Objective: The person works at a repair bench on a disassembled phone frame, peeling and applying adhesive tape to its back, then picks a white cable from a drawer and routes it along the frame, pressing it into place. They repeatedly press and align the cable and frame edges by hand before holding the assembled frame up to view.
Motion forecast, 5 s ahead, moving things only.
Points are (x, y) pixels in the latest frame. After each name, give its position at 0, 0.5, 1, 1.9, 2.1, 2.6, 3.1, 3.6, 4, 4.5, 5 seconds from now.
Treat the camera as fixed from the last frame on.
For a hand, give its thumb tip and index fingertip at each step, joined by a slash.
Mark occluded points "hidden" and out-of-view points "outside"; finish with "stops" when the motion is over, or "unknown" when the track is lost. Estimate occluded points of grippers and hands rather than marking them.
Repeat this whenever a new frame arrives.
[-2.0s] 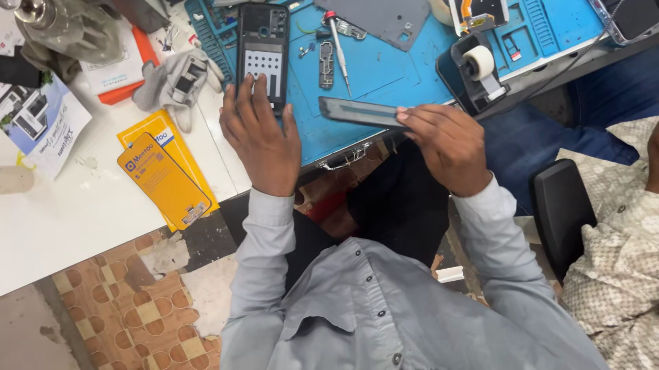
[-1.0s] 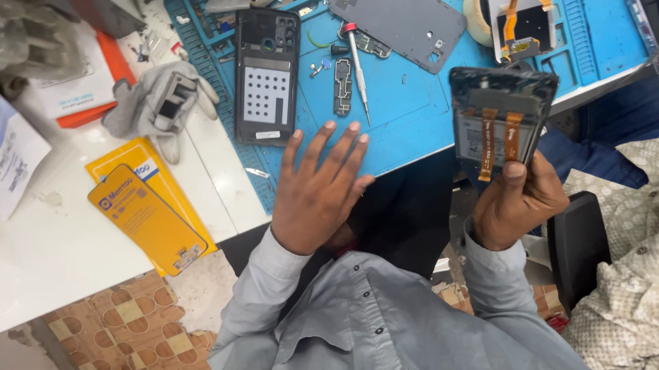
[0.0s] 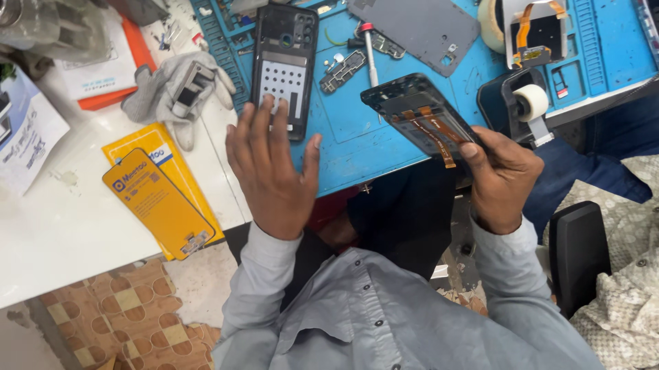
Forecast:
dark phone frame with silver face: (422, 117) (381, 134) (375, 146) (367, 138) (368, 140) (372, 143) (373, 145) (370, 152) (357, 180) stops
grey-fronted wooden drawer: (353, 200) (353, 200) (353, 200) (353, 200) (353, 200) (353, 200) (353, 200) (353, 200) (353, 200) (350, 182) (382, 224)
left hand: (315, 140)/(286, 107) (292, 148)/(297, 129) (351, 192)/(316, 128) (418, 215)/(394, 169) (422, 210)/(400, 157) (423, 210)/(401, 158) (419, 224)/(405, 179) (395, 245)/(389, 220) (363, 237)/(358, 220) (378, 219)/(362, 194) (401, 310)/(391, 275)
right hand: (460, 143)/(463, 127) (413, 143)/(410, 135) (404, 162)/(393, 155) (404, 149)/(400, 132) (400, 157)/(393, 134) (420, 160)/(408, 143) (423, 150)/(418, 142) (413, 178)/(410, 157) (414, 176)/(430, 142) (462, 230)/(457, 219) (464, 277)/(459, 270)

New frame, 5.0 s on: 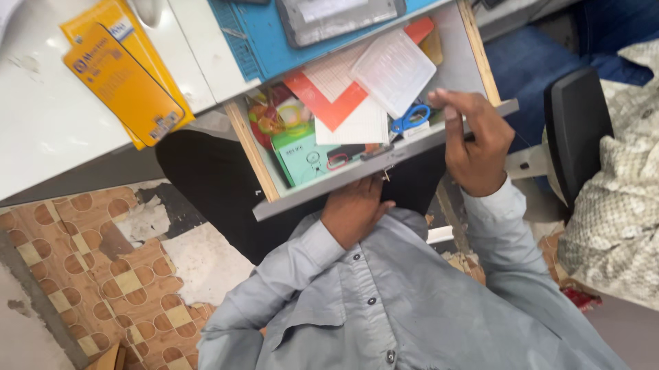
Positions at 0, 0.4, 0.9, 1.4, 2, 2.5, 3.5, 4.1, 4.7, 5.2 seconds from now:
grey-fronted wooden drawer: (366, 118) (368, 144) (364, 139) (374, 138) (371, 116) stops
green cardboard box: (314, 156) (314, 156) (314, 156) (350, 160) (350, 168) (332, 173) (332, 171) (327, 166) (312, 165) (298, 158)
orange-bordered grid sheet: (340, 82) (340, 82) (341, 83) (341, 62) (338, 69) (338, 69) (366, 55) stops
translucent white plastic tray: (393, 70) (393, 70) (421, 69) (410, 33) stops
yellow and red plastic packet: (270, 115) (270, 115) (270, 115) (270, 115) (270, 115) (268, 116) (286, 95) (272, 90) (250, 86) (268, 89)
left hand: (393, 208)/(379, 172) (394, 271)/(390, 256) (380, 150)/(397, 129) (354, 114)/(373, 84) (359, 178)/(333, 146) (358, 208)/(325, 150) (351, 210)/(323, 154) (347, 209)/(314, 154) (346, 205)/(318, 157) (266, 124)/(261, 111)
right hand: (448, 105)/(440, 90) (433, 138)/(445, 141) (458, 149)/(456, 147) (460, 133)/(458, 137) (398, 104)/(393, 86) (293, 124)/(264, 107) (304, 113)/(309, 105) (282, 121)/(278, 118) (282, 133)/(295, 123) (302, 128)/(298, 117)

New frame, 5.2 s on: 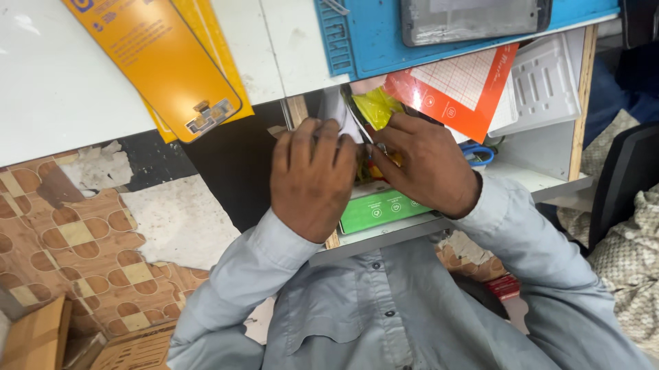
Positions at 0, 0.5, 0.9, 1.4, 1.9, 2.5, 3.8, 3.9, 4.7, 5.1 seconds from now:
thin white loop of tape: (358, 115) (374, 117) (387, 112) (376, 114) (380, 104) (404, 128) (481, 161) (485, 171) (503, 181) (451, 198)
yellow and red plastic packet: (379, 128) (379, 128) (379, 128) (379, 128) (388, 141) (380, 145) (361, 142) (361, 135) (348, 124) (348, 124)
green rubber band: hidden hidden hidden hidden hidden hidden (398, 141) (403, 147) (394, 156) (389, 161)
left hand: (348, 152)/(345, 136) (369, 146)/(349, 121) (355, 153)/(351, 137) (390, 191)/(380, 158) (379, 177)/(385, 141) (355, 154)/(359, 130) (354, 136)/(344, 108) (364, 141)/(350, 113) (416, 193)/(414, 151) (366, 195)/(364, 180)
right hand: (377, 155)/(374, 141) (389, 155)/(394, 145) (404, 144)/(414, 146) (391, 144)/(400, 138) (405, 128)/(417, 132) (434, 159)/(444, 159) (544, 198)/(538, 188) (558, 205)/(548, 194) (579, 197)/(555, 202) (495, 199)/(481, 194)

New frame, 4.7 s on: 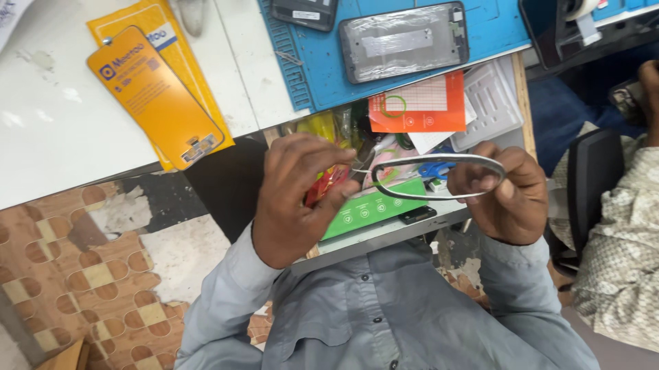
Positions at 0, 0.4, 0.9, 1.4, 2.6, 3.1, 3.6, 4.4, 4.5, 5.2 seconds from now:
thin white loop of tape: (438, 176) (381, 186) (330, 213) (339, 232) (215, 270) (201, 276) (157, 296) (156, 279) stops
green rubber band: (349, 164) (346, 169) hidden hidden (224, 299) (196, 268) (154, 280) (173, 272) stops
thin strip of tape: hidden hidden hidden hidden hidden (254, 212) (177, 231) (121, 209) (127, 221) (71, 207)
left hand: (358, 188)/(348, 152) (312, 190)/(313, 179) (278, 209)/(272, 198) (311, 238)/(308, 221) (212, 289)/(212, 283) (158, 271)/(169, 277) (90, 300)/(128, 291) (114, 284)/(150, 284) (112, 288)/(148, 286) (110, 289)/(148, 287)
right hand: (506, 185)/(490, 192) (434, 192)/(424, 190) (380, 238)/(347, 189) (346, 218)/(317, 195) (413, 298)/(396, 299) (276, 225)/(240, 213) (140, 229)/(161, 214) (114, 210)/(149, 207) (102, 204)/(146, 207) (40, 208)/(54, 208)

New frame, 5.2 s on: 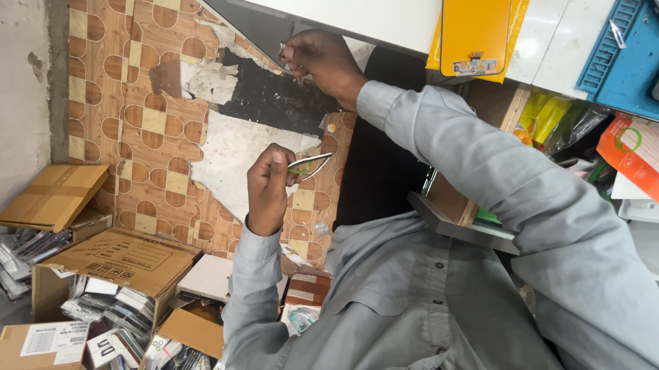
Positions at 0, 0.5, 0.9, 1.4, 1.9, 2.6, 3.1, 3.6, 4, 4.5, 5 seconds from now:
grey-fronted wooden drawer: (561, 180) (561, 180) (561, 180) (561, 180) (561, 180) (561, 180) (568, 212) (564, 182) (548, 160) stops
thin white loop of tape: (307, 166) (216, 89) (231, 66) (234, 66) (180, 24) (195, 26) (228, 74) (293, 103) (423, 167) (433, 182) (325, 161)
green rubber band: (304, 169) (213, 79) (226, 59) (234, 57) (179, 16) hidden hidden hidden (430, 168) (442, 184) (398, 164)
thin strip of tape: (286, 58) (283, 59) (267, 67) (268, 72) hidden hidden hidden hidden hidden hidden hidden
left hand: (276, 153)/(293, 170) (241, 85)/(207, 74) (260, 62)/(217, 48) (262, 63)/(220, 51) outside outside (221, 45)/(212, 43) (277, 101)/(267, 93) (408, 165)/(403, 154) (417, 175)/(414, 162) (289, 151)/(284, 139)
right hand: (270, 41)/(270, 48) (276, 57)/(256, 46) (261, 71)/(245, 57) (256, 70)/(244, 60) (288, 125)/(287, 114) (383, 195)/(371, 183) (454, 254)/(467, 232) (503, 196)/(510, 188) (471, 183)/(483, 162) (456, 197)/(467, 182) (395, 149)/(400, 155)

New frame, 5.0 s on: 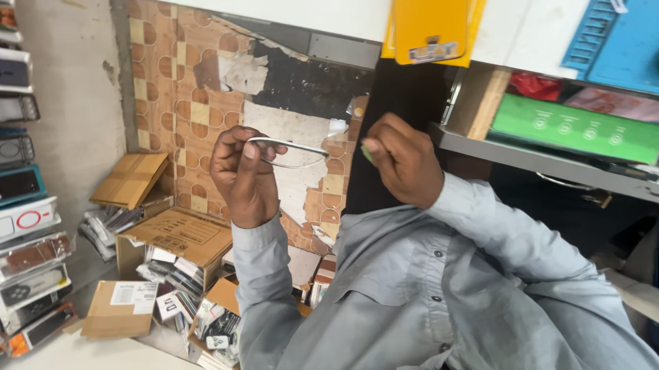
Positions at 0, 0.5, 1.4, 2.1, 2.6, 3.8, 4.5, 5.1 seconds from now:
thin white loop of tape: (288, 153) (286, 161) (401, 153) (437, 184) (495, 190) (599, 290) outside outside
left hand: (251, 146)/(249, 134) (253, 153)/(254, 143) (366, 187)/(363, 179) (391, 175)/(387, 165) (471, 201)/(483, 186) (607, 256)/(653, 262) outside outside
right hand: (363, 139)/(370, 145) (323, 146)/(313, 138) (406, 182)/(399, 174) (475, 201)/(483, 180) (494, 214)/(513, 196) (609, 248)/(578, 242) outside outside

